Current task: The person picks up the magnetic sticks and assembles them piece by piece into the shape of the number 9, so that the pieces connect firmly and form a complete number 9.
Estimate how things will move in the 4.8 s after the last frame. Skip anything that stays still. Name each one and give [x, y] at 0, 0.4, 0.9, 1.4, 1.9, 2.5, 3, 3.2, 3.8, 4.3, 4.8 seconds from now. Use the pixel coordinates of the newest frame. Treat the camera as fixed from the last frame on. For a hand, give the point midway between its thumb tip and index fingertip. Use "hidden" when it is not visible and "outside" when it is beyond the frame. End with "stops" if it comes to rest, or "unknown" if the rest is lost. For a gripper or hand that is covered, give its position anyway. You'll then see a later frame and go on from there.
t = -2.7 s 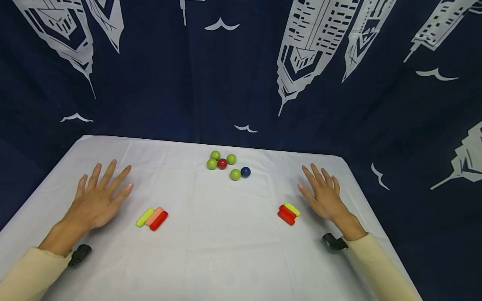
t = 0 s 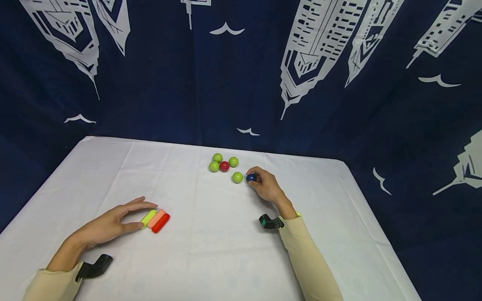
blue magnetic ball: [252, 178] [252, 187] [253, 215] [254, 220] [254, 221] [251, 213] stops
yellow magnetic stick: [148, 218] [148, 218] [151, 215] [151, 213] [151, 205] [204, 196] [232, 208] [234, 211] stops
left hand: [156, 217] [156, 217] [155, 214] [156, 213] [156, 207] [208, 198] [236, 208] [238, 212] [237, 214] [235, 210] [220, 189]
right hand: [253, 177] [254, 187] [255, 217] [254, 223] [255, 223] [252, 216] [250, 215] stops

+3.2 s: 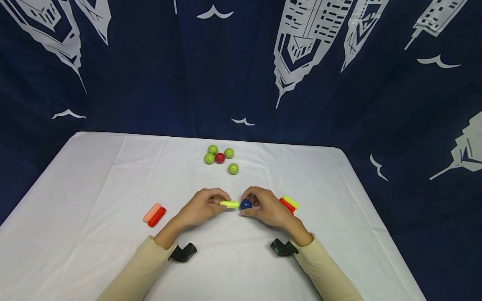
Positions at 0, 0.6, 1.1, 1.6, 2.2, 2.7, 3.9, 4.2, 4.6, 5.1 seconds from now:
green magnetic ball: [209, 158] [209, 158] [209, 158] [209, 158] [209, 158] [209, 159] [210, 166] [213, 175] [214, 188] [219, 196]
left hand: [234, 205] [233, 206] [231, 202] [215, 182] [215, 156] [213, 156] [216, 165] [220, 174] [221, 187] [225, 197]

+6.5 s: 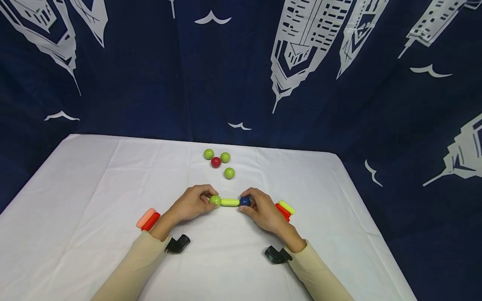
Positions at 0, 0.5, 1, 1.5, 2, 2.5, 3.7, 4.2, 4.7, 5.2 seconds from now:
pink magnetic stick: [145, 217] [145, 217] [145, 217] [145, 217] [148, 211] [150, 205] [174, 205] [196, 216] [211, 216] [213, 215]
left hand: [222, 202] [209, 197] [167, 202] [161, 210] [162, 207] [163, 201] [185, 201] [208, 206] [218, 201] [219, 204]

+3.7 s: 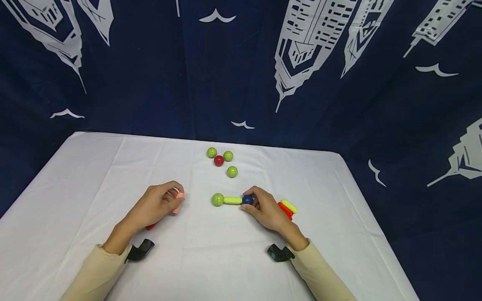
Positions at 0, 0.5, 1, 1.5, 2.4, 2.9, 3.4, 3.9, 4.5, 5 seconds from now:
blue magnetic ball: hidden [248, 199] [246, 198] [245, 195] [239, 193] stops
pink magnetic stick: [178, 202] [199, 214] [214, 214] stops
green magnetic ball: [232, 171] [232, 171] [232, 171] [232, 171] [232, 171] [232, 171] [232, 173] [235, 177] [236, 178] [228, 181]
left hand: [189, 198] [211, 204] [221, 199] stops

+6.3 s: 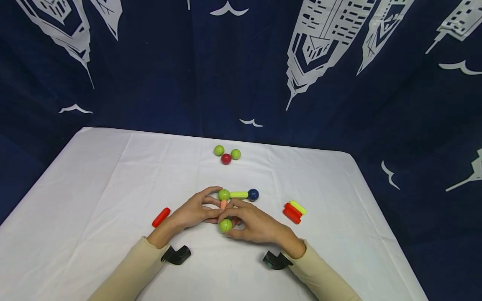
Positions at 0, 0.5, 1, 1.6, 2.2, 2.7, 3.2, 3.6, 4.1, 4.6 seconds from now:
yellow magnetic stick: [298, 207] [298, 207] [298, 207] [298, 207] [296, 200] [295, 196] [288, 195] [270, 203] [250, 217] [241, 220]
left hand: [228, 201] [228, 198] [231, 213] stops
right hand: [228, 229] [231, 224] [252, 210] [295, 200] [299, 197] [297, 195] [290, 193] [272, 202] [251, 216] [244, 219]

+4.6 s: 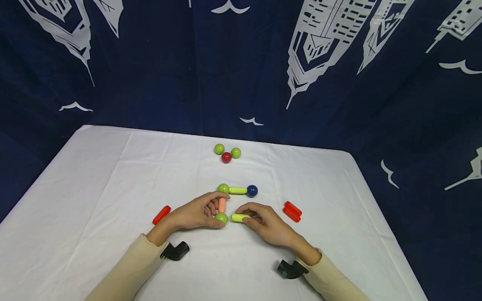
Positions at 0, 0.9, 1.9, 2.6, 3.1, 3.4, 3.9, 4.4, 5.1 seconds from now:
green magnetic ball: [236, 153] [236, 153] [236, 153] [236, 153] [237, 157] [242, 160] [256, 169] [266, 181] [255, 213]
left hand: [232, 212] [232, 219] [231, 225] stops
right hand: [244, 217] [243, 219] [252, 172] [240, 151] [243, 158] [247, 159] [261, 168] [270, 182] [259, 215]

